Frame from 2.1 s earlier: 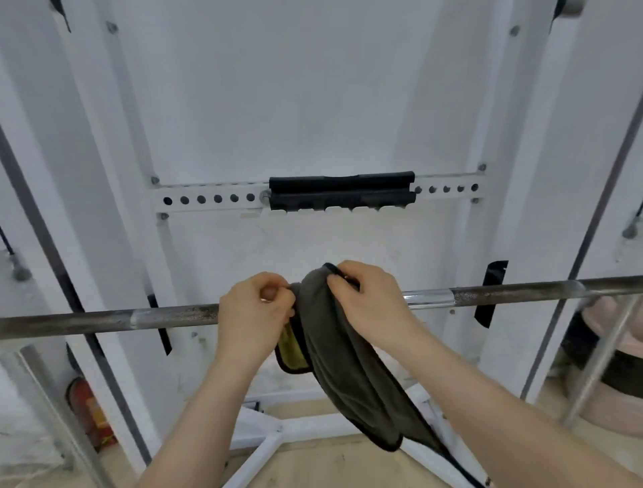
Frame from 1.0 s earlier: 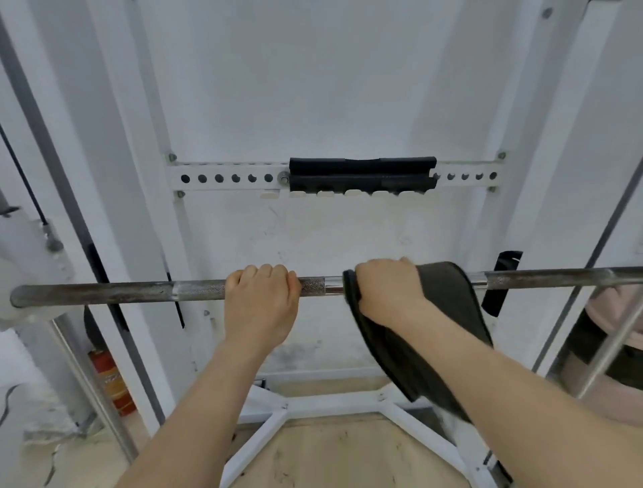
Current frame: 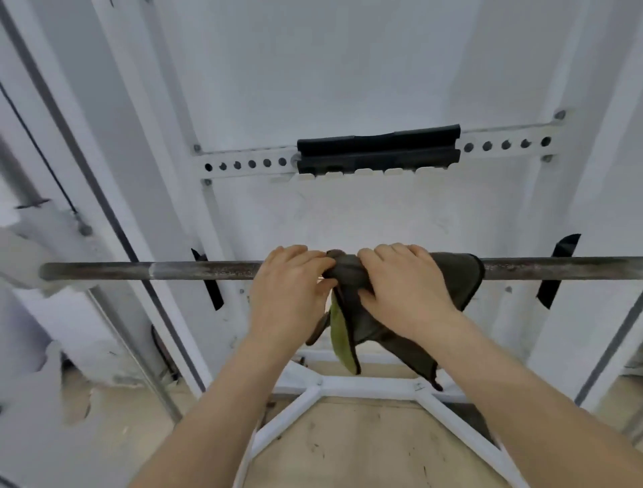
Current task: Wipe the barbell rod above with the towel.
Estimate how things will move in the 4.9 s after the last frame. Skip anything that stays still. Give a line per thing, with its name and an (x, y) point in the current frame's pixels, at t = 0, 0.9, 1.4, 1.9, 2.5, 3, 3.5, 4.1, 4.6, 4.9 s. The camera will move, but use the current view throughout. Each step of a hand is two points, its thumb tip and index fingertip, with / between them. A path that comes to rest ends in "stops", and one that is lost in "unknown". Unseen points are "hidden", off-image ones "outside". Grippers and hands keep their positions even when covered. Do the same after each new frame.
gray and green towel: (377, 307) (104, 344) (116, 311) (119, 297) (133, 319) (217, 288) (241, 330) (373, 330) (419, 288) (492, 380)
left hand: (327, 286)/(328, 272) (106, 299)/(102, 244) (119, 260)/(115, 268) (184, 240)/(186, 279) (85, 287)/(87, 249) (95, 284)/(109, 249) (130, 281)/(145, 255) (311, 251)/(302, 275) (314, 240)/(299, 277) (311, 245)/(310, 264)
right hand: (360, 284)/(364, 265) (106, 289)/(125, 269) (196, 250)/(220, 275) (203, 245)/(210, 269) (97, 257)/(91, 269) (155, 269)/(163, 267) (239, 270)/(255, 273) (384, 275)/(401, 274) (328, 265)/(333, 267) (471, 283)/(486, 273)

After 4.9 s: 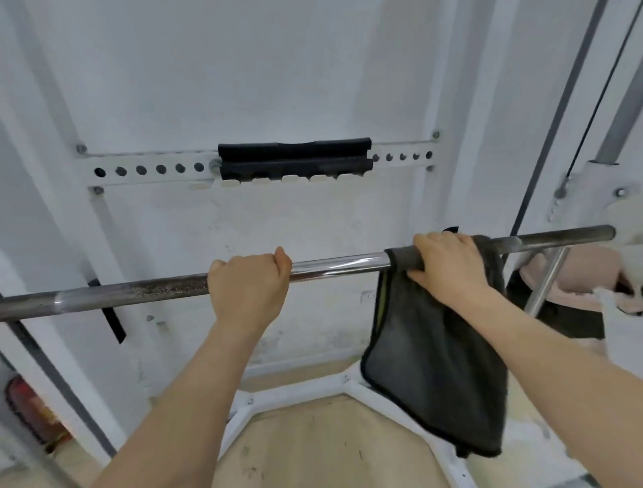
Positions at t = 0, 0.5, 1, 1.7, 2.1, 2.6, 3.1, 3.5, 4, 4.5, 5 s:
gray and green towel: (437, 347) (439, 271) (609, 280) (582, 274) (556, 281) (457, 293) (429, 296) (480, 288) (279, 320) (468, 287) (595, 294)
left hand: (272, 250)/(267, 271) (429, 261)/(425, 240) (585, 245)/(560, 221) (598, 249)/(594, 239) (562, 237)/(563, 226) (423, 259)/(417, 253) (429, 269)/(423, 254) (434, 255)/(416, 244) (252, 288)/(220, 287) (459, 260)/(438, 246) (580, 246)/(569, 228)
right hand: (411, 270)/(422, 260) (427, 264)/(424, 251) (559, 255)/(568, 222) (574, 283)/(578, 262) (598, 265)/(600, 243) (525, 262)/(513, 253) (478, 286)/(468, 268) (454, 270)/(437, 223) (303, 275)/(312, 262) (514, 278)/(500, 234) (609, 290)/(602, 283)

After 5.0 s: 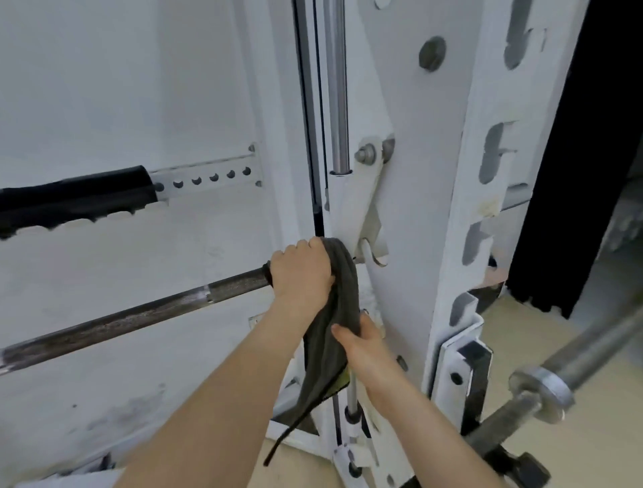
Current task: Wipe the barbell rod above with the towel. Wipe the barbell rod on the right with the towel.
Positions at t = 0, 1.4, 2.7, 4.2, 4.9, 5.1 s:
gray and green towel: (330, 327) outside (481, 215) (504, 213) (527, 220) (522, 218)
left hand: (324, 270)/(310, 252) outside (473, 240)/(441, 228) (437, 236)/(416, 193) (422, 234)/(407, 211) (419, 233)/(407, 216)
right hand: (332, 324)/(331, 315) outside (406, 206)/(400, 221) (440, 228)/(433, 209) (499, 220)/(486, 210) (493, 191)/(494, 194)

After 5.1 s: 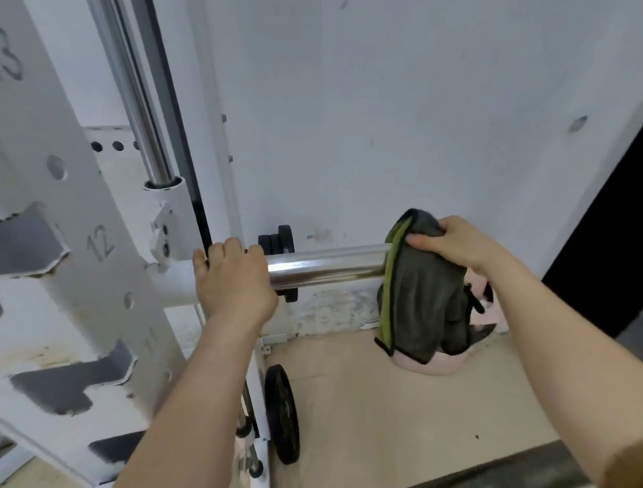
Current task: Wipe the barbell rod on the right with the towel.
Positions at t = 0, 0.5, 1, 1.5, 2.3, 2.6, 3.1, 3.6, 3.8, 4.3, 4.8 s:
gray and green towel: (427, 292) (400, 293) (377, 293) (398, 275) (320, 287) (322, 299) (299, 292) (294, 279) (283, 280) (334, 291) (354, 284)
left hand: (260, 281)/(259, 253) (266, 287)/(262, 257) (262, 297)/(260, 240) (257, 318)/(264, 257) (249, 324)/(217, 276) (279, 350)/(246, 288) (263, 361)/(249, 291) (264, 329)/(242, 269) (257, 358)/(244, 302) (272, 310)/(256, 249) (290, 312)/(273, 253)

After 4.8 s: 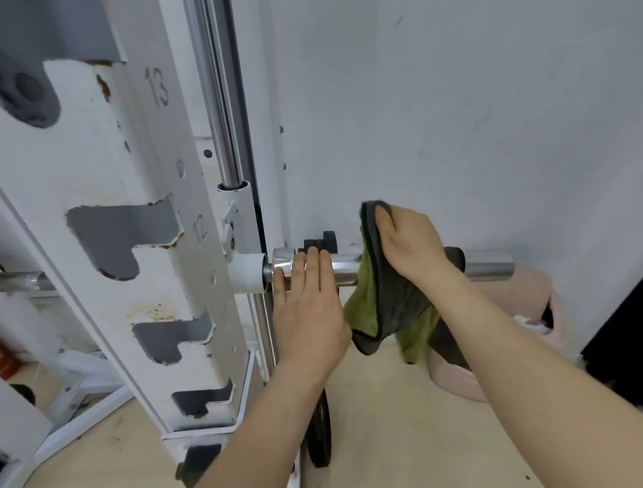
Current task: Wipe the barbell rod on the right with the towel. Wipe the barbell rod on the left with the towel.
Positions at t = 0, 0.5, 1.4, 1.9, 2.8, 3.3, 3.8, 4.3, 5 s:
gray and green towel: (397, 287) (435, 303) (475, 304) (414, 298) (408, 280) (321, 300) outside hidden hidden
left hand: (334, 308)/(322, 252) (321, 292)/(313, 240) (360, 300)/(354, 241) (326, 298)/(329, 245) (297, 313)/(304, 262) (332, 337)/(329, 304) (203, 443)/(205, 440) unknown
right hand: (381, 201)/(378, 231) (437, 236)/(443, 258) (502, 241)/(479, 254) (462, 272)/(441, 255) (425, 258)/(418, 260) (323, 290)/(312, 294) (194, 344)/(187, 352) unknown

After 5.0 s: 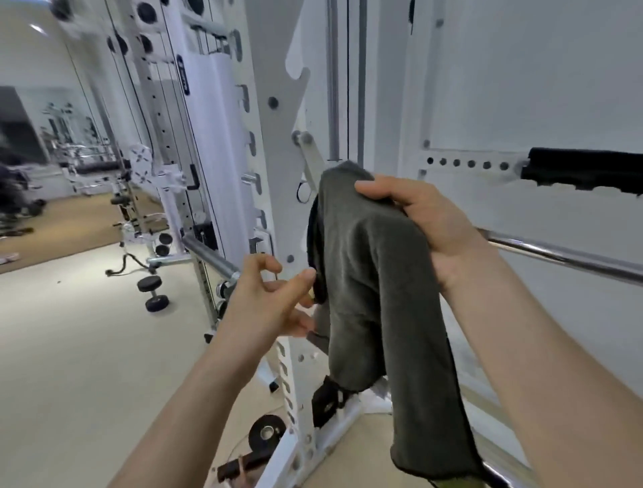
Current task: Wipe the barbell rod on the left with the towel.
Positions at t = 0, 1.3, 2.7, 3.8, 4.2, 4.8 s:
gray and green towel: (382, 307) (210, 229) (268, 198) (256, 190) (272, 201) (234, 211)
left hand: (312, 266)/(291, 270) (225, 196)/(221, 197) (272, 192)/(278, 181) (256, 188)/(264, 179) (288, 197)/(302, 177) (243, 200)/(242, 202)
right hand: (355, 191)/(341, 200) (207, 211)/(219, 205) (286, 171)/(298, 190) (295, 175)/(300, 191) (290, 170)/(299, 186) (283, 176)/(295, 189)

